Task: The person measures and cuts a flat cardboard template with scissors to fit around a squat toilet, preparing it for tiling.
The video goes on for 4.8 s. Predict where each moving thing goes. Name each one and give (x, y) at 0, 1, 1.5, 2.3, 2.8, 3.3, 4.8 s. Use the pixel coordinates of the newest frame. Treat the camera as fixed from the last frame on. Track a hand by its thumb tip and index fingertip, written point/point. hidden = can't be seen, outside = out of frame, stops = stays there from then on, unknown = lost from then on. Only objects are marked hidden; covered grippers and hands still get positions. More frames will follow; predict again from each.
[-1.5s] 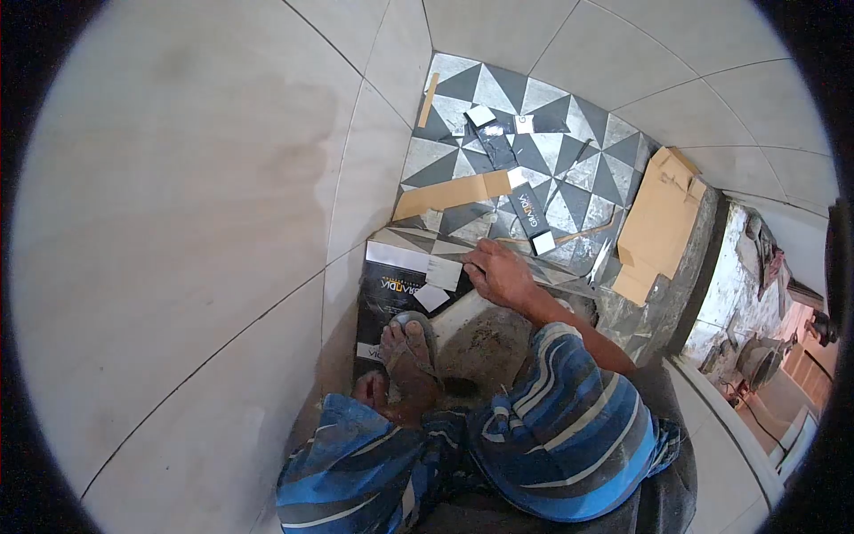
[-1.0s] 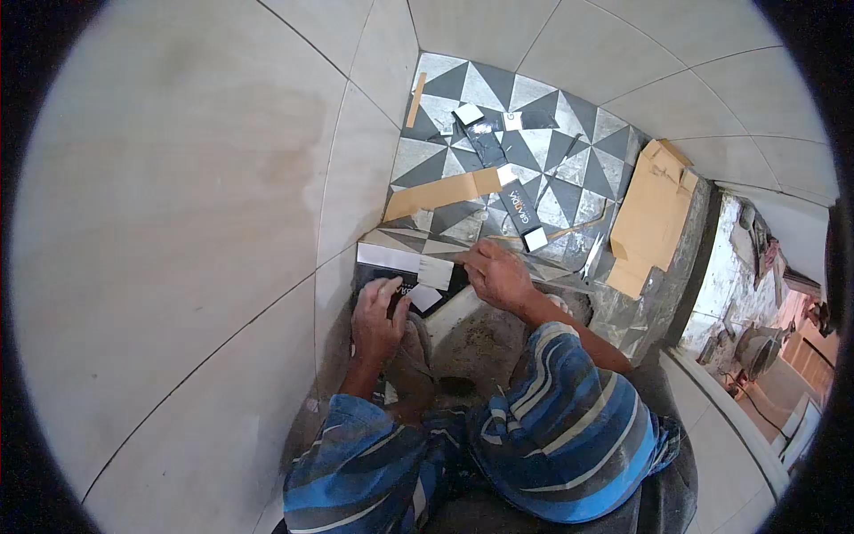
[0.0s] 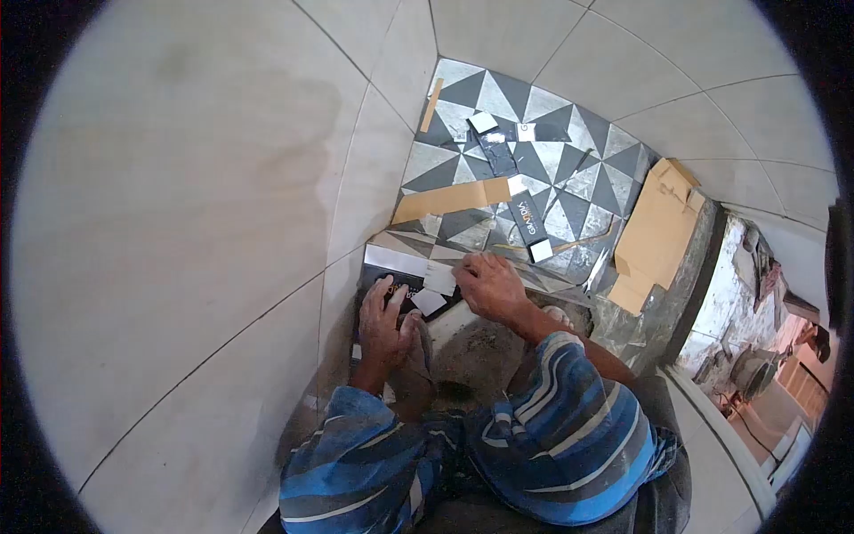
small white glue bottle: hidden (547, 247) (490, 221) (493, 240) (492, 271) (500, 263) (501, 264)
green bottle cap: hidden hidden hidden hidden (438, 256) (455, 253) (463, 261)
left hand: (412, 314)/(402, 289) (415, 307)/(409, 286) (373, 349)/(359, 338) (380, 373)/(368, 366) (431, 261)/(430, 247) (448, 255)/(448, 235) (451, 257)/(446, 268)
right hand: (468, 288)/(458, 274) (547, 252)/(548, 238) (492, 226)/(490, 209) (489, 249)/(492, 235) (491, 287)/(486, 266) (505, 277)/(499, 254) (497, 276)/(490, 257)

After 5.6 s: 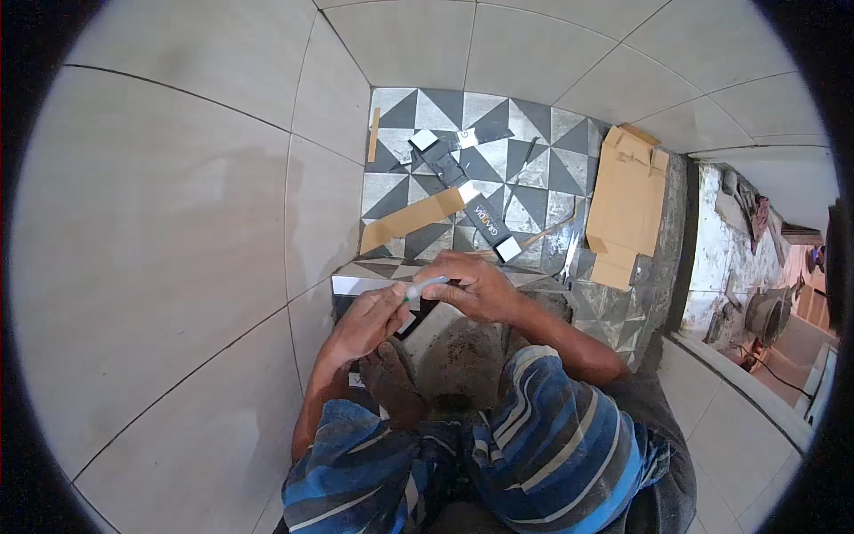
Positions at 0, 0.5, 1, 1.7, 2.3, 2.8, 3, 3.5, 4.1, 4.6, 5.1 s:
small white glue bottle: (430, 284) (434, 286) (437, 282) (449, 293) (425, 250) hidden hidden hidden (393, 224) stops
green bottle cap: (407, 296) (412, 295) (417, 291) (425, 298) hidden hidden hidden hidden hidden hidden hidden
large brown cardboard sheet: (627, 203) (627, 203) (627, 203) (627, 203) (627, 203) (627, 203) (627, 203) (627, 203) (631, 202) (539, 172) (439, 159)
left hand: (402, 286)/(401, 322) (405, 291)/(403, 308) (410, 292)/(406, 311) (423, 307)/(417, 303) (404, 266)/(391, 275) (364, 225)/(355, 220) (369, 212)/(362, 212) (401, 234)/(379, 226) (381, 249)/(367, 220) (446, 247)/(436, 210) (370, 275)/(348, 248)
right hand: (430, 294)/(420, 283) (434, 286)/(427, 288) (434, 279)/(430, 281) (439, 277)/(441, 295) (503, 229)/(513, 227) (562, 269)/(562, 263) (561, 251)/(561, 244) (565, 250)/(573, 241) (610, 262)/(614, 259) (543, 154)/(550, 147) (572, 252)/(572, 247)

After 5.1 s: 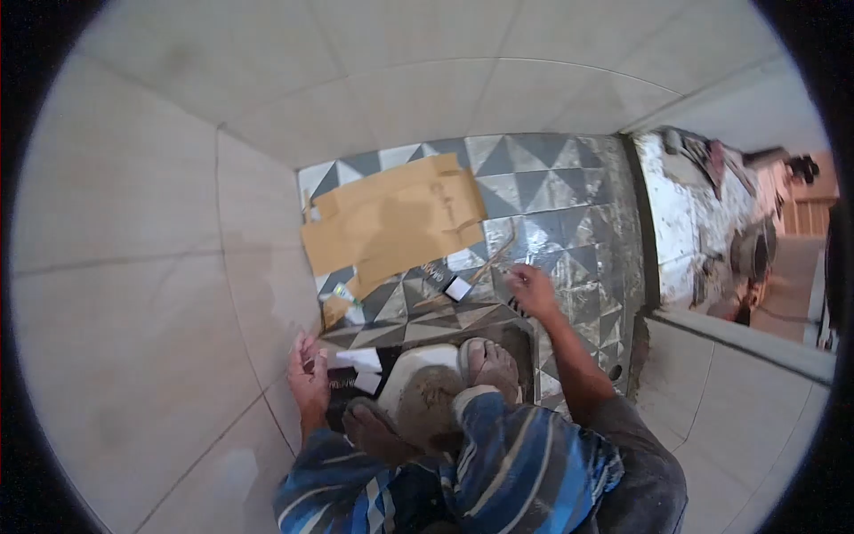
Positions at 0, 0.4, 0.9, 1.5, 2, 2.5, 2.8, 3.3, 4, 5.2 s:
black printed cardboard template with brown back: (344, 384) (344, 384) (344, 384) (353, 438) (354, 425) stops
left hand: (323, 353)/(301, 333) (344, 420)/(325, 415) (348, 437)/(328, 443) (387, 503)/(387, 501) (418, 492)/(415, 504) (412, 493)/(413, 503) (409, 494)/(415, 504) (410, 491)/(413, 495) stops
right hand: (510, 280)/(511, 274) (459, 289)/(467, 285) (356, 360)/(353, 344) (345, 375)/(361, 354) (349, 353)/(351, 340) (340, 363)/(343, 352) (342, 354)/(344, 346) (342, 359)/(343, 352) (335, 369)/(338, 370) (335, 361)/(339, 362)

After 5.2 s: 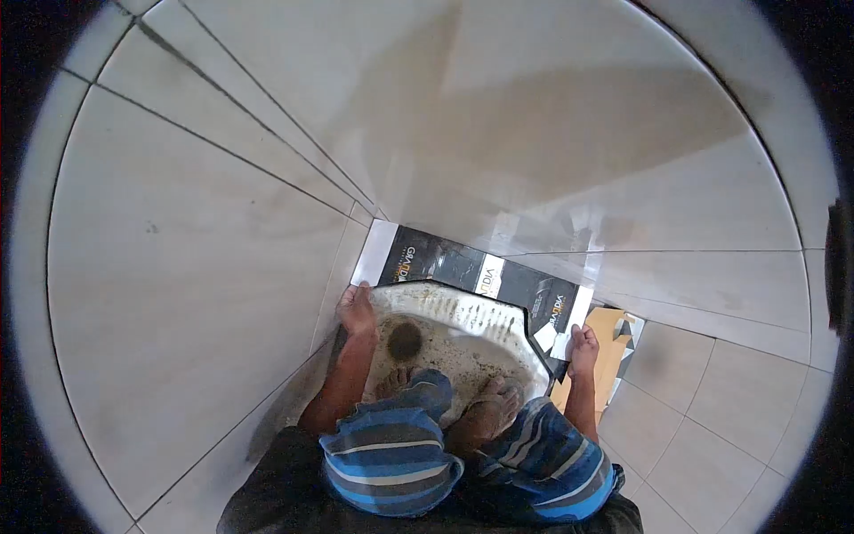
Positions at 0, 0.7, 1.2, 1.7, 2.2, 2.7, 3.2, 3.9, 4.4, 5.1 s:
left hand: (364, 281)/(365, 288) (362, 282)/(367, 283) (358, 282)/(364, 284) (359, 281)/(364, 284) (354, 283)/(359, 286) (358, 283)/(354, 283) (351, 282)/(349, 275) (349, 287)/(350, 289) (347, 282)/(349, 281) (347, 280)/(347, 281)

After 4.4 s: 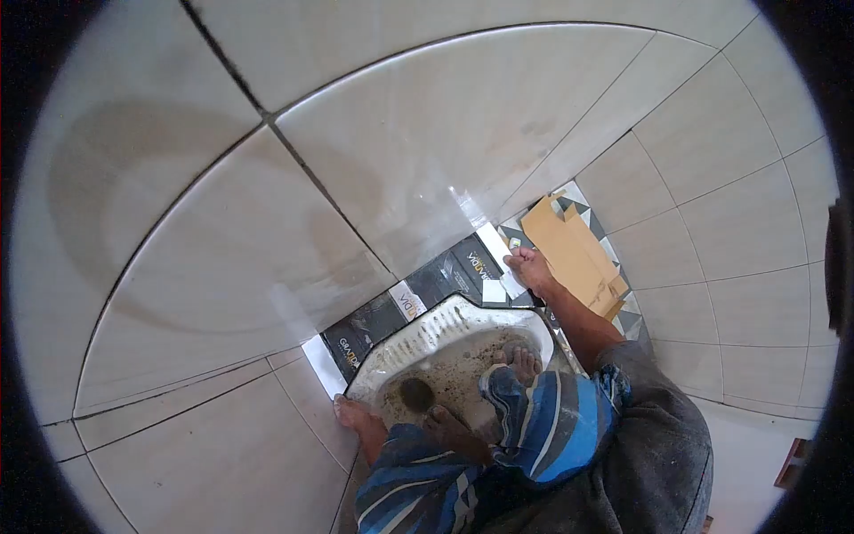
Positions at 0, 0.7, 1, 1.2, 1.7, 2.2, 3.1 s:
black printed cardboard template with brown back: (407, 302) (406, 301) (407, 301) (408, 301) (419, 299) (524, 318) (592, 306)
left hand: (339, 397)/(342, 394) (336, 396)/(339, 396) (336, 395)/(341, 395) (336, 397)/(345, 393) (329, 408)/(340, 399) (369, 328)/(381, 329) (467, 297)/(467, 277)
right hand: (504, 259)/(506, 259) (504, 260)/(506, 262) (504, 259)/(506, 262) (505, 260)/(505, 263) (541, 264)/(537, 260) (654, 264)/(654, 258) (683, 280)/(683, 268)

